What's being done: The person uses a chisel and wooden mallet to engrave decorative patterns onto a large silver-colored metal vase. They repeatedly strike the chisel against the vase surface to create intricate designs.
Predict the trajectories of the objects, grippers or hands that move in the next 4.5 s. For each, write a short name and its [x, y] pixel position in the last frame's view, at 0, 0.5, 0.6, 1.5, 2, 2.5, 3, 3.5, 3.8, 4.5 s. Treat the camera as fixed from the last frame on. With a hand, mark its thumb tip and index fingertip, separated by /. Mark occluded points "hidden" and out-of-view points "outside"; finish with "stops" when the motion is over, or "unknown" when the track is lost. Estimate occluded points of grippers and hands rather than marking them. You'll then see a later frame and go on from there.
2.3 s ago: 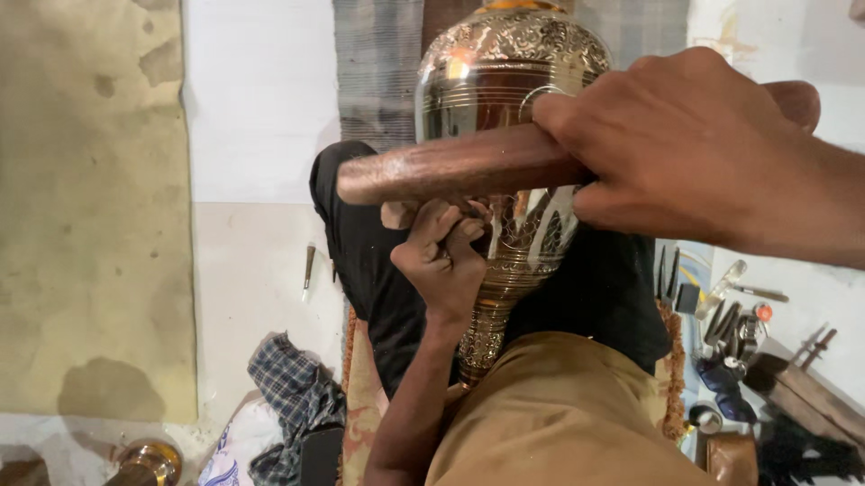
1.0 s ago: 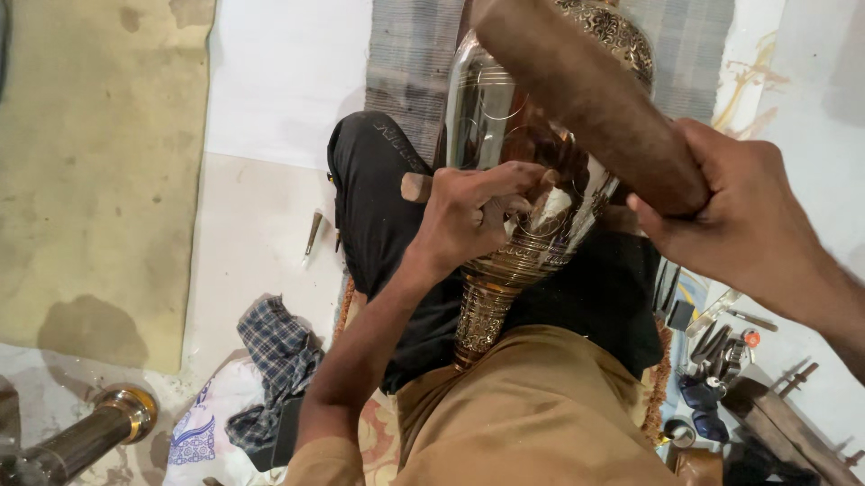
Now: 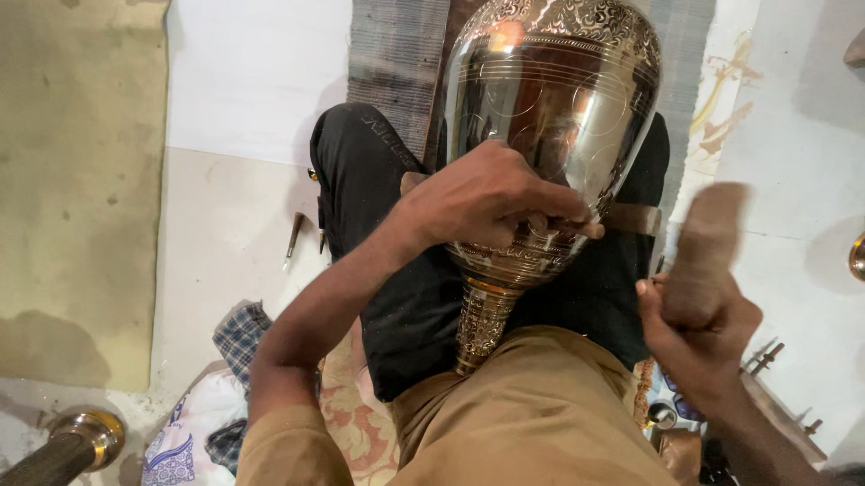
long wooden mallet: [697, 277] [673, 200] [626, 198] [558, 155] [602, 162] [627, 238] [711, 280] [612, 196] [557, 144] [594, 198]
small metal chisel: [574, 225] [565, 199] [560, 200] [510, 202] [533, 198] [547, 218] [561, 237] [497, 232] [518, 215] [517, 229]
left hand: [522, 213]/[586, 209] [510, 208]/[555, 185] [508, 200]/[540, 182] [493, 206]/[508, 183] [502, 203]/[531, 182] [503, 215]/[543, 215] [522, 251]/[562, 223] [500, 213]/[508, 206] [499, 213]/[509, 191] [505, 214]/[521, 212]
right hand: [646, 284]/[663, 285] [685, 263]/[703, 231] [693, 266]/[697, 223] [632, 211]/[621, 157] [645, 234]/[663, 203] [660, 292]/[671, 254] [664, 292]/[685, 274] [693, 240]/[681, 197] [645, 211]/[637, 148] [674, 251]/[678, 217]

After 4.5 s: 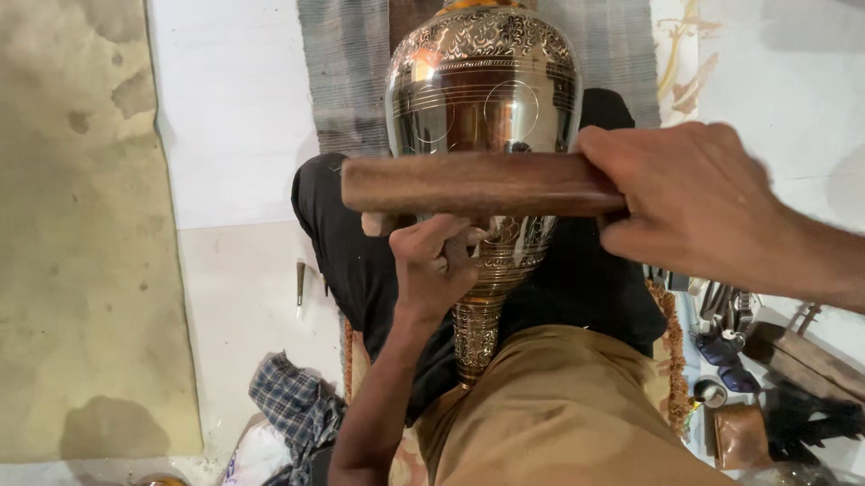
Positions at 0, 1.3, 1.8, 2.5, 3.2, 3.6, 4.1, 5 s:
long wooden mallet: [534, 185] [513, 191] [539, 186] [625, 194] [571, 186] [600, 190] [590, 169] [615, 157]
small metal chisel: [473, 232] hidden hidden [329, 260] [325, 295] hidden hidden hidden
blue checked cloth: [295, 409] [295, 409] [295, 409] [295, 409] [295, 409] [295, 409] [286, 422] [262, 374]
left hand: [458, 221]/[472, 215] [455, 231]/[460, 217] [465, 226]/[484, 210] [340, 257]/[335, 248] [320, 293]/[334, 296] [318, 345]/[315, 340] [327, 400]/[305, 411] [271, 406]/[270, 415]
right hand: [621, 216]/[614, 183] [543, 223]/[523, 164] [625, 224]/[607, 179] [575, 248]/[588, 238] [556, 222]/[550, 216] [558, 205]/[565, 194] [531, 209]/[542, 194] [558, 220]/[570, 197]

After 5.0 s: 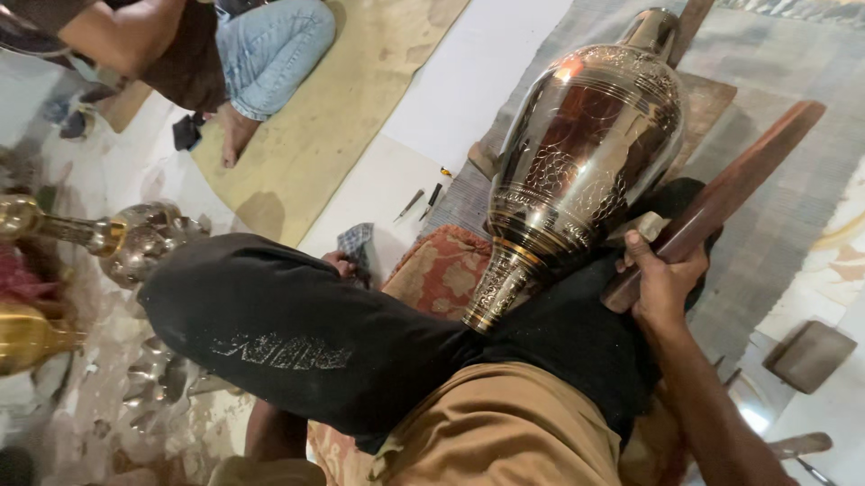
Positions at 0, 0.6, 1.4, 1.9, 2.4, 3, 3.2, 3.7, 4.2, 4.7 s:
long wooden mallet: [716, 203] [696, 204] [683, 201] [698, 210] [695, 207] [697, 208] [702, 203] [713, 205] [712, 227] [737, 271]
blue checked cloth: [357, 250] [393, 228] [378, 116] [438, 58] [421, 45] [401, 28] [445, 40] outside outside outside
left hand: [344, 270]/[338, 278] [349, 194]/[354, 194] [384, 81]/[395, 79] outside unknown
right hand: [627, 234]/[655, 227] [621, 239]/[648, 232] [610, 231]/[634, 228] [619, 231]/[640, 229] [618, 227]/[637, 226] [622, 229]/[640, 225] [623, 225]/[641, 223] [628, 226]/[651, 224] [625, 242]/[641, 236] [627, 282]/[649, 276]

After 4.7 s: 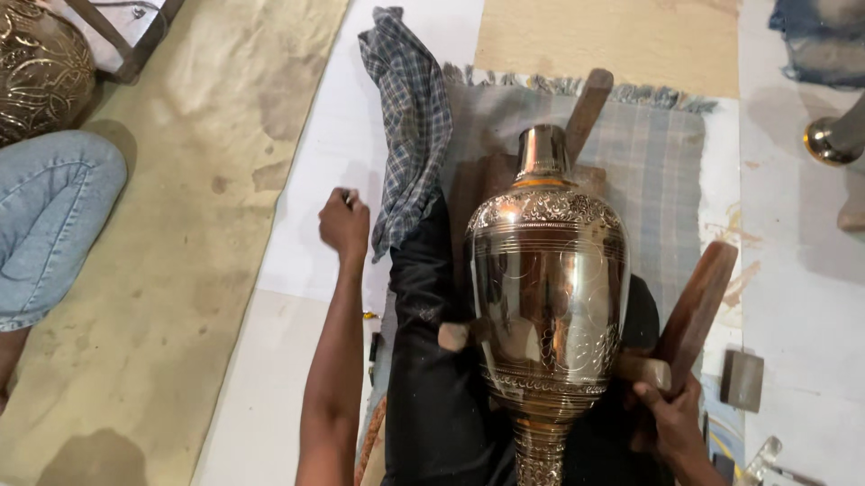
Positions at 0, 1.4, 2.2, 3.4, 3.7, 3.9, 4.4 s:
long wooden mallet: [689, 331] [663, 353] [658, 370] stops
small metal chisel: [351, 198] hidden hidden hidden hidden [415, 266] [384, 319]
large engraved silver vase: [546, 300] [546, 300] [534, 305] [549, 321] [557, 296] [566, 270] [566, 270]
left hand: [359, 197]/[355, 201] [412, 321]/[405, 311] [443, 222]/[464, 220] [463, 218]/[479, 225] [457, 220]/[471, 220] [430, 275]/[415, 252] [405, 328]/[407, 307]
right hand: [636, 382]/[641, 364] [660, 394]/[671, 380] [523, 455]/[509, 437] [503, 476]/[488, 457] [512, 480]/[496, 450] [588, 447]/[578, 419] [657, 387]/[669, 376]

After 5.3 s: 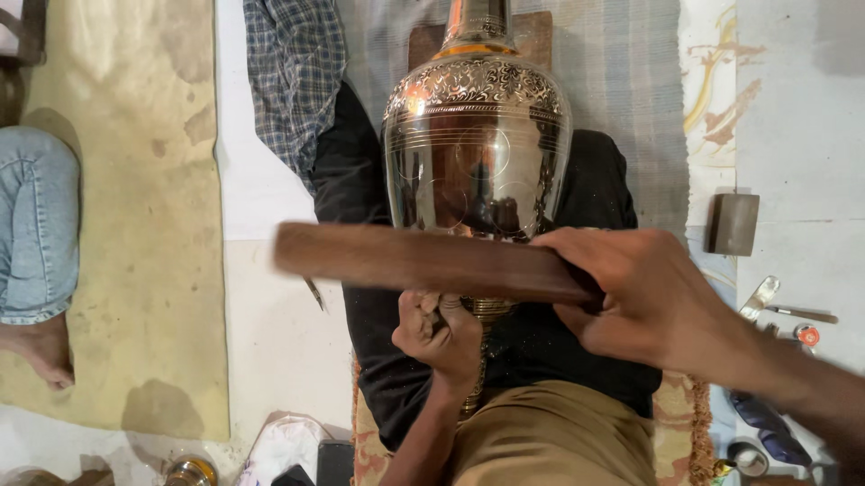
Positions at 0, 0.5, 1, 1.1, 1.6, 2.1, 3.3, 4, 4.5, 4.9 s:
long wooden mallet: [493, 269] [488, 260] [469, 250] [456, 259] [468, 253] [548, 264] [629, 331] [572, 272] [579, 235] [551, 290]
small metal chisel: [432, 311] [438, 313] [447, 305] [447, 311] [451, 307] hidden [546, 305] [517, 255] [519, 265] [536, 281]
left hand: [440, 283]/[439, 277] [449, 276]/[447, 279] [456, 279]/[441, 271] [456, 277]/[449, 280] [470, 279]/[477, 271] [471, 288]/[522, 262] [515, 302]/[563, 296] [498, 266]/[518, 241] [479, 289]/[523, 252] [490, 299]/[538, 266]
right hand: [567, 313]/[534, 254] [590, 275]/[574, 235] [590, 290]/[563, 244] [583, 296]/[562, 244] [590, 292]/[576, 249] [596, 337]/[608, 310] [571, 350]/[589, 343] [563, 338]/[587, 325] [593, 315]/[617, 289] [605, 349]/[617, 318]

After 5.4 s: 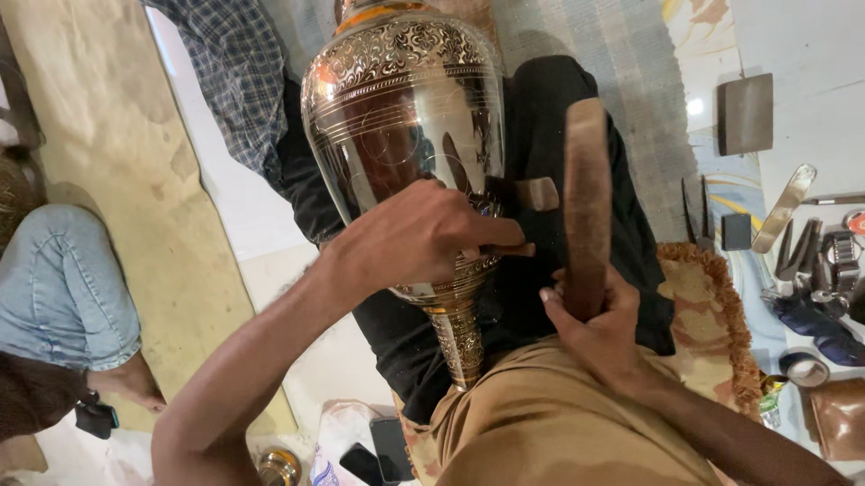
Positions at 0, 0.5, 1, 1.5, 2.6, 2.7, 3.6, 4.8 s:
long wooden mallet: [587, 229] [627, 266] [551, 241] [561, 219] [559, 239] [588, 221] [480, 222] [584, 221]
small metal chisel: [506, 250] [503, 261] [495, 243] [478, 236] [493, 241] [491, 237] [428, 260] [370, 206]
left hand: [463, 246]/[523, 232] [461, 248]/[521, 246] [455, 253]/[510, 230] [434, 265]/[467, 223] [443, 244]/[505, 227] [438, 248]/[498, 223] [431, 262]/[440, 247] [393, 217]/[381, 201]
right hand: [545, 291]/[562, 282] [551, 287]/[564, 288] [555, 289]/[570, 281] [578, 293]/[588, 250] [562, 290]/[581, 277] [569, 286]/[584, 264] [558, 276]/[562, 227] [563, 300]/[576, 277]

